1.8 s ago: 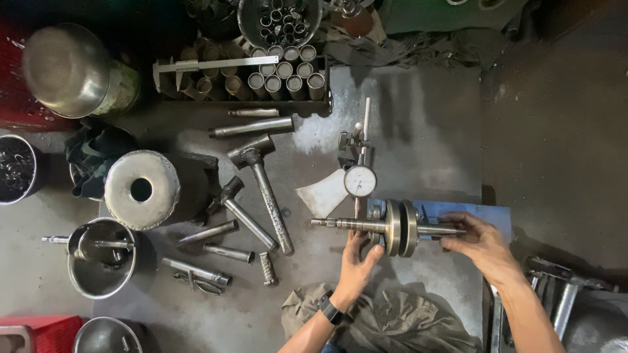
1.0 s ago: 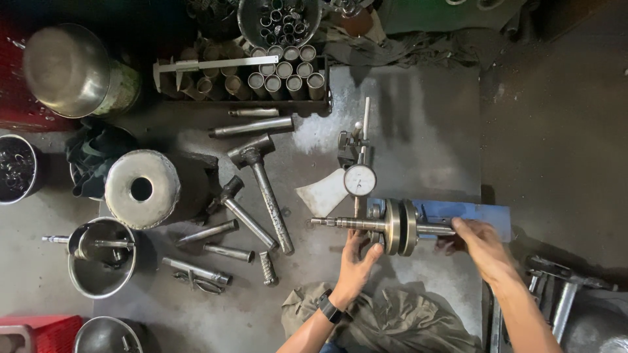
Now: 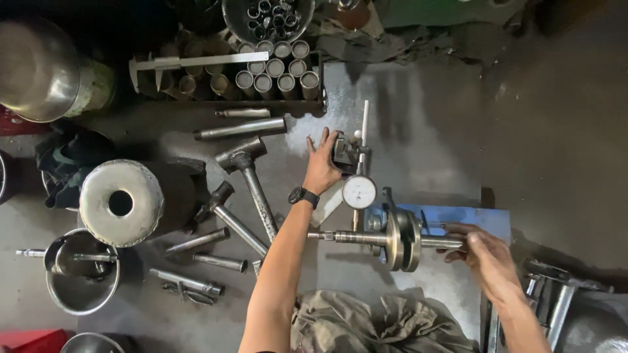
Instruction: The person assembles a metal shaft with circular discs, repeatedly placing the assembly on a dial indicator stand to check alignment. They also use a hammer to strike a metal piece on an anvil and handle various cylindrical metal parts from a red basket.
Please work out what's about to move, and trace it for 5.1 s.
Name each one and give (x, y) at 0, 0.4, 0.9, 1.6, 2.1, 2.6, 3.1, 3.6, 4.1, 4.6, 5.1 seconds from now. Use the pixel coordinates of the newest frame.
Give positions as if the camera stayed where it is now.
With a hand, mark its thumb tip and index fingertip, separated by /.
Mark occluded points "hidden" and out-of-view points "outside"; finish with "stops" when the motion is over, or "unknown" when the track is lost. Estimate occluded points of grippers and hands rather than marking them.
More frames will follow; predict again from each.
steel crankshaft with two discs and connecting rod: (402, 240) (405, 241) (404, 241) (403, 240) (402, 240) (401, 238) (395, 238) (415, 273) (460, 281) outside outside
dial indicator on magnetic stand: (358, 180) (350, 183) (349, 183) (348, 182) (346, 182) (345, 181) (331, 184) stops
left hand: (346, 166)/(336, 130) (342, 167)/(331, 131) (340, 167)/(331, 131) (341, 168)/(331, 132) (339, 164)/(328, 131) (339, 167)/(326, 130) (352, 255)/(346, 246) (339, 254)/(357, 241) (454, 228)/(469, 236) (443, 234)/(441, 203) (305, 187)/(318, 177)
right hand: (470, 231)/(450, 229) (458, 233)/(449, 247) (450, 251)/(446, 239) (451, 247)/(447, 238) (452, 248)/(450, 244) (455, 239)/(448, 237) (445, 246)/(439, 229) (496, 289)/(474, 278) (495, 294)/(471, 229) outside outside

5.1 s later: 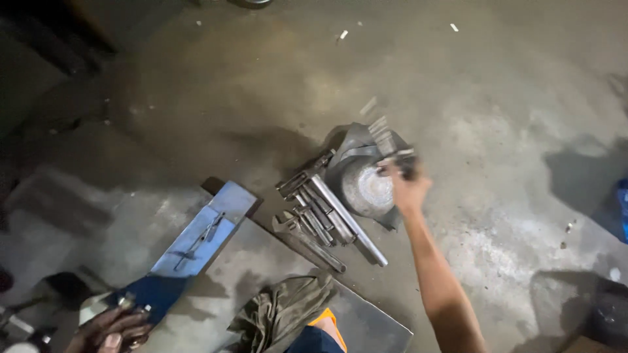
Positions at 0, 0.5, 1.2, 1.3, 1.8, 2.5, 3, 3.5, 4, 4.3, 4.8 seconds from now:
steel crankshaft with two discs and connecting rod: (397, 163) (281, 245) (164, 330) (167, 328) (176, 319) (194, 304) (196, 302) (191, 306) (193, 304) (188, 309) (176, 315)
left hand: (118, 334)/(127, 310) (194, 334)/(183, 301) outside outside outside/(159, 352) (180, 346)/(169, 328) (176, 348)/(173, 328) (172, 350)/(161, 330) (175, 348)/(169, 328) (176, 348)/(170, 329) outside/(149, 352)
right hand: (400, 158)/(414, 146) (291, 260)/(278, 190) (192, 307)/(179, 292) (193, 307)/(180, 292) (199, 299)/(191, 284) (226, 263)/(230, 263) (231, 250)/(238, 258) (232, 264)/(228, 258) (230, 263)/(229, 258) (217, 269)/(210, 261) (212, 277)/(204, 266)

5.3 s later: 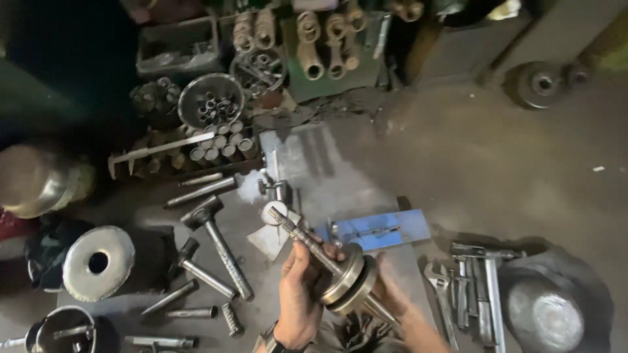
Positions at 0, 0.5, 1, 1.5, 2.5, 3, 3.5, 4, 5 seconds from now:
steel crankshaft with two discs and connecting rod: (347, 280) (469, 263) outside (574, 287) (337, 271) (337, 269) (345, 273) stops
left hand: (294, 241)/(319, 242) (411, 222)/(409, 196) (319, 219)/(315, 210) (352, 258)/(354, 243) (306, 288)/(306, 283) (308, 284)/(308, 281) (327, 292)/(315, 273) (326, 290)/(315, 271) (325, 287)/(316, 268)
right hand: (367, 280)/(344, 263) (500, 272)/(480, 263) outside (551, 289)/(591, 271) (368, 275)/(365, 256) (365, 272)/(362, 255) (389, 261)/(389, 271) (386, 271)/(384, 262) (385, 265)/(385, 264)

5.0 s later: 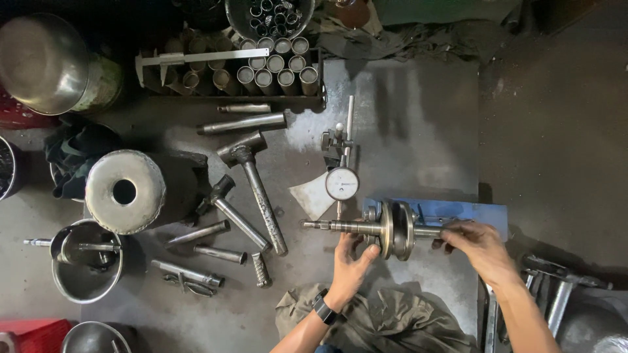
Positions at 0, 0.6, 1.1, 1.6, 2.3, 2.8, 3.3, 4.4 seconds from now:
steel crankshaft with two discs and connecting rod: (395, 230) (395, 229) (394, 229) (394, 229) (393, 228) (394, 228) (390, 224) (552, 273)
left hand: (377, 247)/(367, 222) (377, 247)/(369, 226) (376, 247)/(368, 225) (375, 246)/(366, 225) (375, 249)/(364, 222) (375, 249)/(363, 226) (350, 229)/(352, 225) (549, 250)/(545, 200)
right hand: (443, 238)/(442, 235) (444, 240)/(442, 228) (445, 234)/(441, 236) (444, 237)/(439, 230) (444, 234)/(440, 233) (444, 233)/(438, 228) (435, 229)/(431, 220) (581, 297)/(575, 284)

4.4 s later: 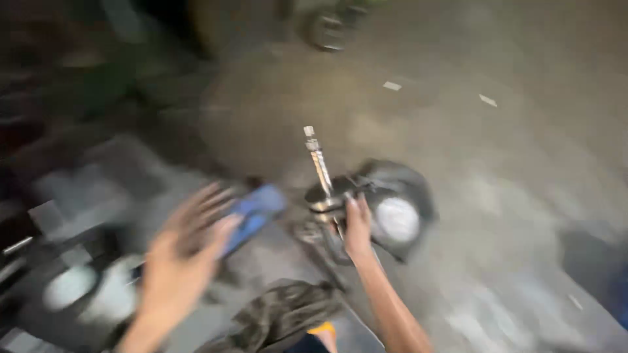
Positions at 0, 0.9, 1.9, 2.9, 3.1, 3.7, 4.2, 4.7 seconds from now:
steel crankshaft with two discs and connecting rod: (330, 201) (406, 185) (196, 294) (217, 284) (219, 284) (219, 282) (221, 281) (216, 283)
left hand: (226, 223)/(212, 192) (200, 283)/(196, 260) (161, 341)/(164, 332) (199, 323)/(181, 307) (207, 319)/(186, 305) (204, 318)/(195, 305) stops
right hand: (349, 201)/(347, 195) (393, 191)/(412, 165) (228, 275)/(220, 260) (253, 241)/(261, 248) (255, 247)/(262, 254) (256, 246)/(258, 249) (261, 240)/(267, 248) (256, 255)/(250, 246)

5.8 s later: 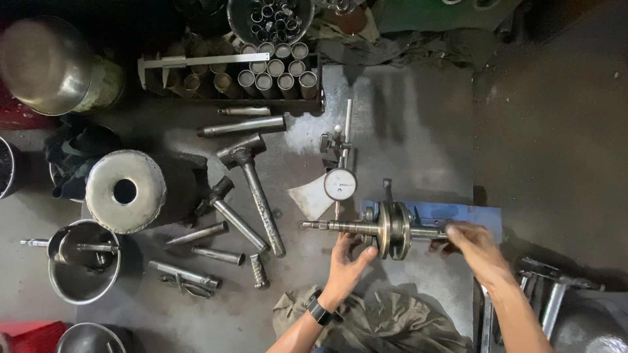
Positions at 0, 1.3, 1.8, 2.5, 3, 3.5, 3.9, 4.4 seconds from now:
right hand: (444, 236)/(439, 233) (443, 232)/(435, 234) (437, 246)/(437, 228) (439, 239)/(437, 231) (441, 237)/(441, 225) (438, 240)/(437, 232) (431, 248)/(434, 224) (440, 235)/(438, 231)

